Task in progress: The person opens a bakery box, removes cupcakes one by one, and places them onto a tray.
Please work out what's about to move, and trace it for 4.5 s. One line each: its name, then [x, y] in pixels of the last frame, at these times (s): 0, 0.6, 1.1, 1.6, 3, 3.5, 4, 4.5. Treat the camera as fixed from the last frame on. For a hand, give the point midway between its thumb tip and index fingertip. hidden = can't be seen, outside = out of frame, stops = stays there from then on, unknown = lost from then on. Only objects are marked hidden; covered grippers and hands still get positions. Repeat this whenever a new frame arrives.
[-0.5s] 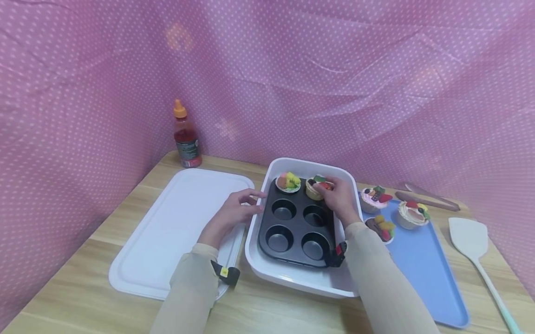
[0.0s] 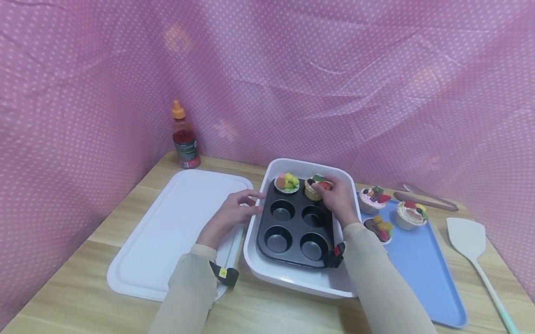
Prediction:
cream cupcake with strawberry, dark berry and leaf: [317, 187] [316, 186] [318, 183] [336, 181] [397, 212] [418, 220] [423, 232] [424, 241]
right hand: [313, 181] [311, 178] [316, 175] [337, 171] [400, 204] [420, 211] [420, 224] [421, 234]

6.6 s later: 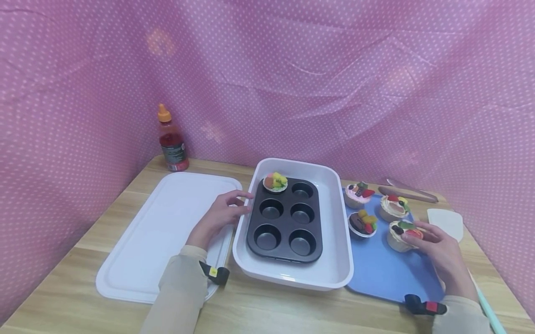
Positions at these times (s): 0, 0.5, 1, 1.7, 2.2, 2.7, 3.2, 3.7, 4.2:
right hand: [403, 228] [404, 225] [408, 225] [425, 218] [414, 194] [351, 160] [306, 152] [287, 158] [280, 168]

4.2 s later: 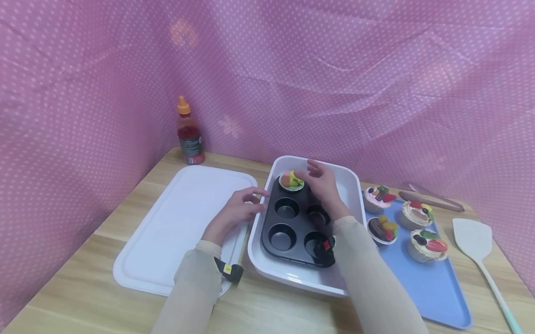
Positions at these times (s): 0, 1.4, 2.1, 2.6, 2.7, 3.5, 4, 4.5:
right hand: [298, 166] [295, 174] [291, 178] stops

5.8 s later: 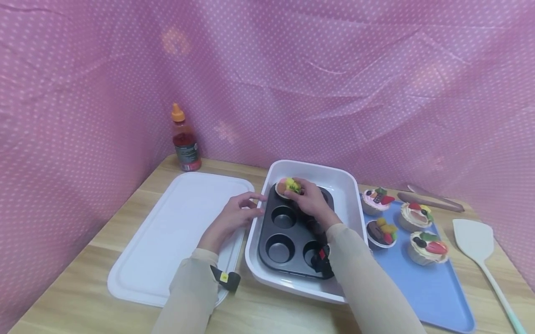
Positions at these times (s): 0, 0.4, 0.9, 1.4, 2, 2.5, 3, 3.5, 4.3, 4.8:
cupcake with yellow, green and orange fruit topping: [288, 187] [288, 187] [289, 187] [293, 183] [293, 182] [309, 179] [325, 182] [348, 198] [399, 244] [397, 262]
right hand: [284, 185] [284, 185] [285, 182] [288, 178] [287, 177] [305, 173] [324, 175] [347, 192] [400, 240] [397, 259]

